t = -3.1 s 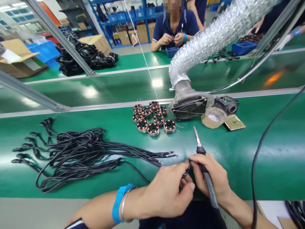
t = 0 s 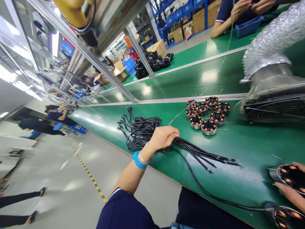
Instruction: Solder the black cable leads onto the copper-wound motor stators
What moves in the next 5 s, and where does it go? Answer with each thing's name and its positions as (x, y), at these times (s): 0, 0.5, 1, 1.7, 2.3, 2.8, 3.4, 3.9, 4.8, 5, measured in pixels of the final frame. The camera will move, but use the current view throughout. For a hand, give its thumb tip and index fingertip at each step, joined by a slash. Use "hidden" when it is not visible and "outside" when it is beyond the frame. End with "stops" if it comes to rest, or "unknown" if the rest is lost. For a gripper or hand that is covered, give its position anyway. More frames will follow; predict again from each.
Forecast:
copper-wound motor stator: hidden hidden (302, 179) outside outside outside outside outside outside outside
black power cable: (177, 139) (164, 132) (198, 139) (278, 170) (277, 157) (263, 160) (270, 161) (256, 153) (254, 151) (253, 152)
thin silver solder wire: (179, 115) (188, 98) (208, 106) (230, 70) (228, 69) (238, 72) (216, 66) (222, 64) (226, 67) (225, 68)
left hand: (176, 133)/(178, 135) (164, 123)/(165, 125) (196, 140)/(191, 142) outside/(277, 190) (301, 158)/(284, 163) (281, 168)/(276, 174) (294, 162)/(272, 167) (283, 152)/(269, 159) stops

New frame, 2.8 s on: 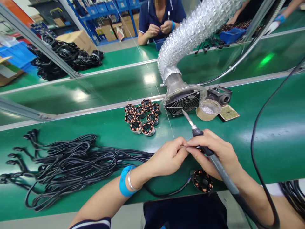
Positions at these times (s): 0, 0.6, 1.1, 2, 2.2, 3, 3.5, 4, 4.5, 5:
soldering iron: (210, 154) (218, 146) (233, 151) (236, 149) (235, 148) (235, 163) (231, 160) (235, 158) (235, 156) (239, 153)
black power cable: (181, 148) (184, 146) (178, 142) (177, 140) (177, 141) (177, 139) stops
thin silver solder wire: (152, 80) (133, 74) (139, 72) (143, 75) (143, 75) (144, 76) stops
left hand: (190, 147)/(189, 152) (193, 142)/(187, 149) (189, 136)/(186, 142) (189, 135)/(186, 142) (189, 136)/(187, 143) (189, 136)/(186, 144) (189, 136)/(185, 143) stops
right hand: (192, 147)/(188, 144) (196, 143)/(196, 137) (213, 141)/(219, 125) (218, 143)/(216, 136) (219, 143)/(216, 137) (215, 155)/(211, 146) (212, 153)/(208, 145) (216, 151)/(210, 143) (215, 150)/(210, 142) (218, 148)/(214, 139)

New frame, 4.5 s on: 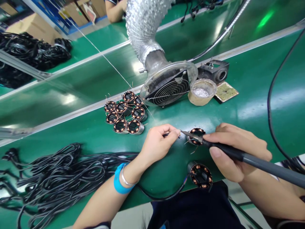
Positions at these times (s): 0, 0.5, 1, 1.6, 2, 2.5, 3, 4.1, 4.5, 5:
soldering iron: (238, 155) (243, 151) (242, 151) (217, 148) (220, 136) (209, 151) (243, 151) (242, 156) stops
black power cable: (166, 135) (166, 135) (166, 135) (169, 144) (167, 142) (168, 142) (167, 138) stops
thin silver solder wire: (110, 62) (110, 63) (110, 62) (107, 62) (104, 60) (98, 65) (100, 59) (104, 62) stops
left hand: (180, 130)/(177, 138) (180, 130)/(177, 139) (180, 132)/(177, 140) (184, 144)/(179, 148) (182, 140)/(178, 146) (183, 140)/(179, 145) (181, 135)/(178, 142) stops
right hand: (212, 147)/(204, 139) (215, 144)/(209, 135) (213, 144)/(209, 136) (192, 137)/(187, 133) (197, 130)/(194, 124) (190, 137)/(182, 136) (220, 146)/(216, 130) (217, 150)/(211, 141) stops

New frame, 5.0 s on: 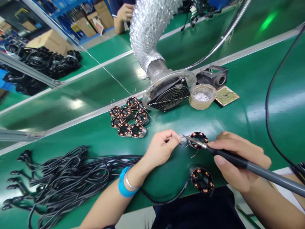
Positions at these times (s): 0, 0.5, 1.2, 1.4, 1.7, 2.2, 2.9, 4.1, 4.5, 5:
soldering iron: (239, 162) (237, 162) (240, 161) (241, 161) (241, 161) (244, 159) (215, 159) (249, 157) (247, 158) (249, 172)
black power cable: (167, 141) (167, 140) (167, 141) (167, 141) (167, 141) (167, 141) (168, 142) (170, 146) stops
thin silver solder wire: (110, 73) (111, 76) (111, 77) (112, 77) (113, 78) (113, 78) (110, 81) (103, 81) stops
right hand: (216, 154)/(209, 146) (214, 154)/(206, 146) (218, 153)/(211, 144) (218, 152)/(210, 143) (219, 153)/(212, 142) (220, 152)/(218, 139) (192, 143)/(184, 141) (227, 152)/(219, 143) (223, 153)/(217, 146) (225, 164)/(216, 157)

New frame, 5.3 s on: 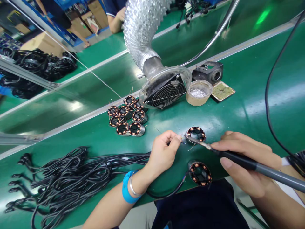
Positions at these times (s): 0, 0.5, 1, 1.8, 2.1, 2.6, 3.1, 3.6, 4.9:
soldering iron: (245, 163) (247, 161) (216, 154) (212, 154) (214, 152) (215, 149) (250, 159) (253, 158) (255, 168)
right hand: (221, 156)/(213, 149) (223, 155)/(215, 146) (190, 141)/(186, 139) (192, 143)/(188, 142) (193, 145)/(190, 142) (194, 139)/(191, 136) (223, 152)/(218, 137) (228, 151)/(220, 144) (228, 159)/(220, 151)

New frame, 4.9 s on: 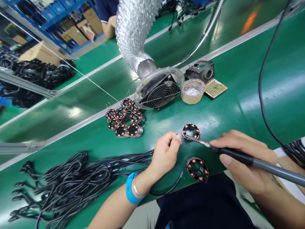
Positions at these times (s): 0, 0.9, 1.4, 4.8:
soldering iron: (244, 158) (208, 140) (207, 142) hidden
copper-wound motor stator: (197, 169) (197, 169) (197, 169) (89, 75)
copper-wound motor stator: (191, 133) (189, 131) (188, 131) (104, 81)
black power cable: (152, 193) (152, 193) (152, 193) outside
black power cable: (169, 144) (168, 141) (165, 138) outside
thin silver solder wire: (97, 86) (91, 86) (88, 86) hidden
left hand: (179, 135)/(179, 146) (182, 140)/(175, 140) (178, 136)/(172, 140) outside
right hand: (220, 152)/(212, 145) (189, 137)/(186, 134) (189, 137)/(186, 134) (96, 77)/(86, 70)

